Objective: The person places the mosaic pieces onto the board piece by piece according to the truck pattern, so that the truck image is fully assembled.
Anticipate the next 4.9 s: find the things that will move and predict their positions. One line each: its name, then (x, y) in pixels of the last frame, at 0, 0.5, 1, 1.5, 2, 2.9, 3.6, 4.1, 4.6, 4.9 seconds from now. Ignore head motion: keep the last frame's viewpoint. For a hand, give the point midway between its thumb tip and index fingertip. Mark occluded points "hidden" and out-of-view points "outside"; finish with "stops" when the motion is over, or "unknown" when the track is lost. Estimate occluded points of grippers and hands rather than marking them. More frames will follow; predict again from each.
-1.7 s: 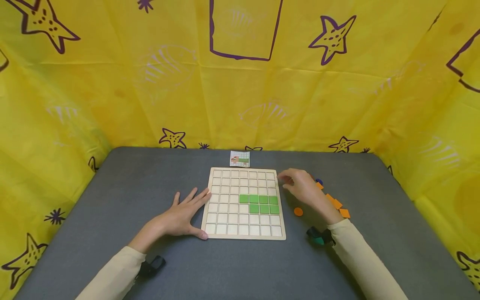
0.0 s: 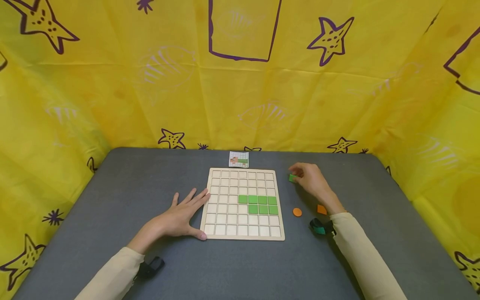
green square tile: (292, 178) (284, 181) (278, 185) (269, 188) (261, 191) (245, 203) (243, 208) stops
right hand: (289, 175) (282, 177) (275, 181) (266, 184) (258, 188) (242, 201) (238, 207) stops

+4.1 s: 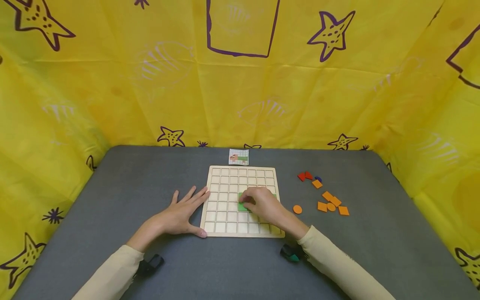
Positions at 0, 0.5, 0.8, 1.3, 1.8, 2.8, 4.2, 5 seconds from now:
orange square tile: (323, 207) (323, 207) (323, 207) (323, 207) hidden hidden (315, 206) (302, 201)
right hand: (238, 206) (238, 207) (240, 206) (260, 201) (278, 198) (302, 202) (314, 204) (301, 199)

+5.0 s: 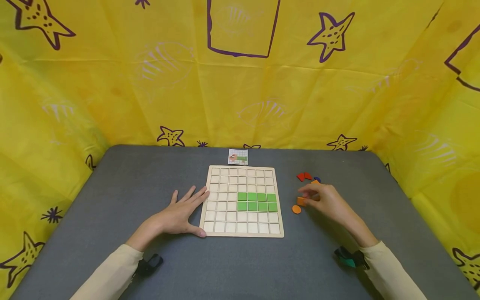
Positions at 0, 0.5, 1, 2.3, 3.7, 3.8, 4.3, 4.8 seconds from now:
orange square tile: (301, 201) (293, 200) (280, 199) (253, 191) (232, 197) stops
right hand: (300, 199) (290, 197) (277, 198) (250, 188) (228, 194) stops

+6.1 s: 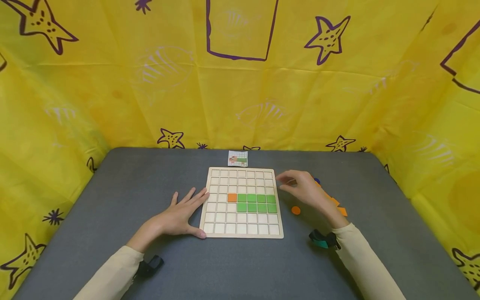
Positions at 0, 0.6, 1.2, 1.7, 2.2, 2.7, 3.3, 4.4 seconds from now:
orange square tile: (343, 212) (343, 212) (343, 212) (343, 212) (341, 212) (337, 208) (308, 196) (278, 189)
right hand: (276, 184) (297, 188) (322, 198) (330, 203) (336, 212) (333, 207) (307, 192) (275, 185)

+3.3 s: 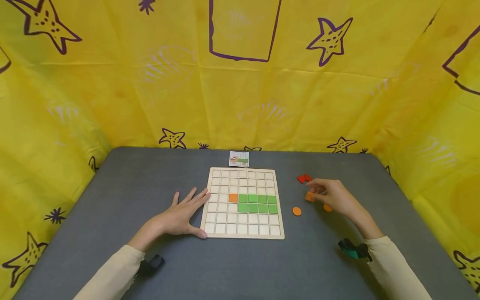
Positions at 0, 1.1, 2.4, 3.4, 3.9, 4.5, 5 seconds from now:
orange square tile: (310, 197) (280, 189) (247, 187) (234, 188) stops
right hand: (308, 193) (276, 186) (243, 186) (229, 185) (229, 187) (232, 184) (253, 175)

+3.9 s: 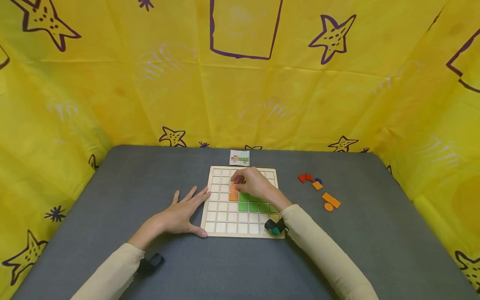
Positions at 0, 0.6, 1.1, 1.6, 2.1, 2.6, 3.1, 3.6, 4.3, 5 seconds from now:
red quarter-circle tile: (302, 178) (302, 178) (302, 178) hidden hidden hidden (302, 177) (298, 178) (290, 176) (288, 174)
right hand: (229, 186) (233, 183) (253, 174) (271, 175) (286, 177) (295, 179) (301, 177) (293, 180) (288, 177) (285, 173)

